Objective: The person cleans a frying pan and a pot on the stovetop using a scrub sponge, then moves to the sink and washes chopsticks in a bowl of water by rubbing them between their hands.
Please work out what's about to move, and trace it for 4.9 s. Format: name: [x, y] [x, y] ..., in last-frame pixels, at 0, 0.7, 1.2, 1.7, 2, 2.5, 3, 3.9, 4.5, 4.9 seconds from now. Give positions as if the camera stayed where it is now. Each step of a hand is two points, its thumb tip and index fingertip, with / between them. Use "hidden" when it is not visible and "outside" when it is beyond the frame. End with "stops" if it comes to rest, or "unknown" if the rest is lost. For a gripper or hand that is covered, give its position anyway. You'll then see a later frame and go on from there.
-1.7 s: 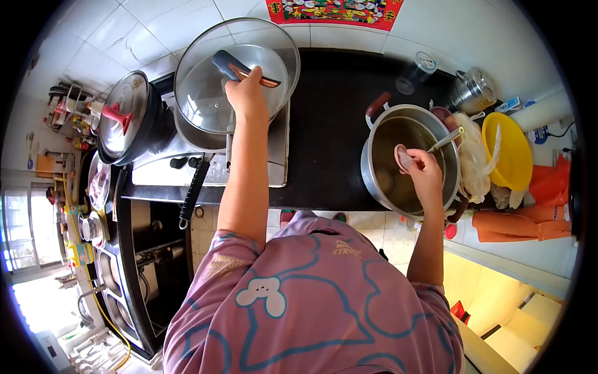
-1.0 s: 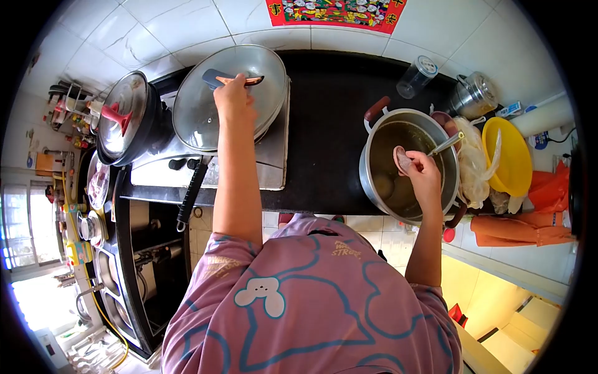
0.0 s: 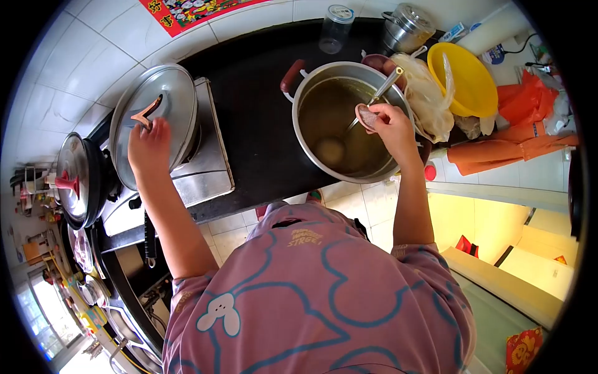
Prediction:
round pink scrub sponge: [367, 117] [368, 136] [349, 143] [360, 139] [330, 143] hidden hidden hidden [116, 326] [112, 328]
left hand: [137, 125]/[148, 121] [293, 78]/[293, 78] [290, 155]/[286, 154] [234, 234]/[237, 226] [207, 294]/[208, 288] [255, 318]/[257, 318] [255, 308]/[256, 304] [268, 322]/[270, 320] [216, 333]/[217, 329] [204, 352]/[205, 349]
right hand: [377, 120]/[374, 111] [383, 138]/[377, 129] [362, 141]/[353, 133] [355, 124]/[351, 132] [351, 127]/[351, 122] [314, 129]/[312, 122] [335, 98]/[330, 102] [351, 66]/[353, 83] [119, 319]/[109, 308] [107, 323]/[106, 321]

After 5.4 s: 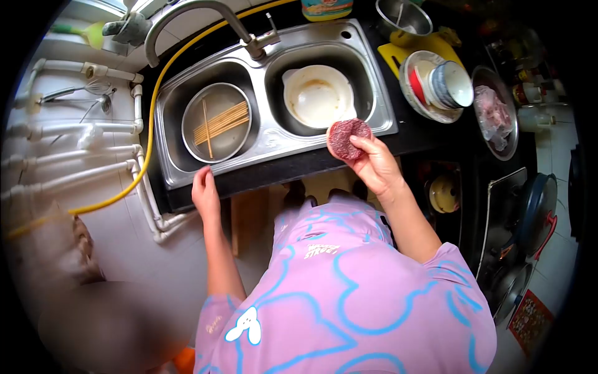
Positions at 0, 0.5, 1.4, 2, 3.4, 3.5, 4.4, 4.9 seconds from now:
round pink scrub sponge: [349, 139] [325, 75] outside [286, 82] [224, 99] [222, 96] hidden hidden
bundle of wooden chopsticks: [221, 123] [221, 123] [221, 123] [224, 119] [220, 133] [216, 132] [185, 118] [205, 130]
left hand: [208, 173]/[209, 168] [233, 80]/[237, 73] outside [222, 127]/[199, 119] [217, 141]/[209, 139] [212, 141]/[205, 139] [182, 144]/[178, 146] [204, 150]/[203, 151]
right hand: [354, 136]/[346, 125] [337, 71]/[332, 64] outside [287, 77]/[281, 77] [219, 98]/[225, 99] [213, 99]/[219, 102] [226, 70]/[221, 89] [190, 92]/[195, 92]

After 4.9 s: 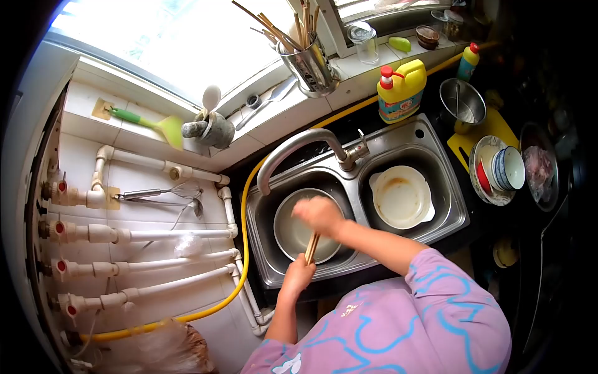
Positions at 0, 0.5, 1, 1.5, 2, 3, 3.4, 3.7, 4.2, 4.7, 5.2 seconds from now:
round pink scrub sponge: hidden [312, 215] [324, 209] [333, 204] [341, 200] [337, 220] [335, 230] [348, 243] [356, 226] [358, 216] [359, 205]
bundle of wooden chopsticks: [312, 245] [301, 226] [314, 240] [313, 250] [302, 237] [313, 253] [320, 236] [333, 237] [317, 225] [334, 244] [339, 239]
left hand: [313, 263]/[311, 263] [311, 249]/[309, 249] [313, 256]/[323, 257] [305, 283]/[306, 279] [307, 276]/[306, 275] [315, 278]/[313, 277] [327, 265]/[329, 258] [340, 253]/[340, 252] [328, 241]/[326, 234] [336, 262]/[334, 258] [336, 267]/[332, 260]
right hand: [299, 213]/[301, 211] [312, 190]/[295, 202] [308, 253]/[312, 247] [309, 217]/[315, 213] [335, 190]/[335, 196] [308, 229]/[307, 225] [316, 211]/[316, 224] [328, 221]/[328, 233] [349, 211]/[347, 205] [325, 234]/[333, 232] [327, 243]/[335, 240]

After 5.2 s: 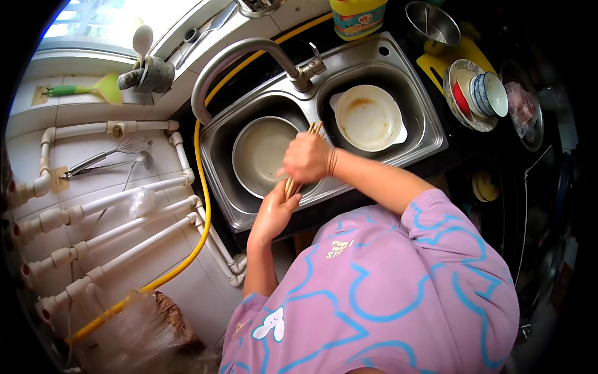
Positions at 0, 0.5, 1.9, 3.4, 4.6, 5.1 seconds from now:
round pink scrub sponge: [318, 123] [318, 108] hidden hidden hidden [334, 162]
bundle of wooden chopsticks: [300, 164] [300, 157] [303, 153] [302, 175] [262, 173] [283, 177]
left hand: [300, 196]/[295, 189] [298, 190]/[294, 187] [299, 182]/[289, 179] [301, 207]/[303, 209] [272, 197]/[268, 202] [282, 203]/[278, 208]
right hand: [286, 169]/[295, 165] [321, 98]/[311, 105] [282, 162]/[283, 160] [330, 98]/[331, 98] [321, 157]/[331, 152] [284, 181]/[271, 182]

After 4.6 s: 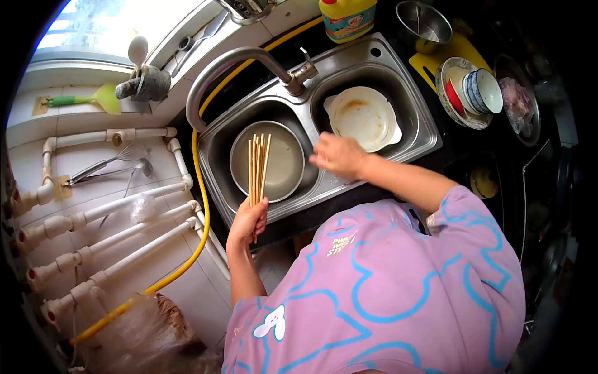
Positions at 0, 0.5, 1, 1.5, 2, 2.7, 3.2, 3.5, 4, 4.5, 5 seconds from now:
bundle of wooden chopsticks: [257, 178] [278, 180] [248, 164] [255, 174] [261, 155] [251, 172] [253, 171] [255, 171] [261, 162] [249, 175] [255, 171]
left hand: [267, 200]/[264, 206] [278, 206]/[274, 211] [205, 173]/[224, 158] [230, 173]/[233, 163] [238, 156]/[242, 143] [218, 169]/[226, 159] [225, 165]/[231, 159] [227, 165]/[232, 155] [238, 161]/[242, 148] [218, 175]/[226, 164] [235, 163]/[236, 159]
right hand: [314, 160]/[324, 155] [279, 185]/[266, 186] [263, 170]/[264, 166] [271, 140]/[271, 146] [236, 150]/[239, 136] [263, 141]/[261, 146] [249, 142]/[249, 146] [249, 140]/[248, 153] [234, 151]/[238, 141] [279, 130]/[280, 131] [238, 147]/[241, 153]

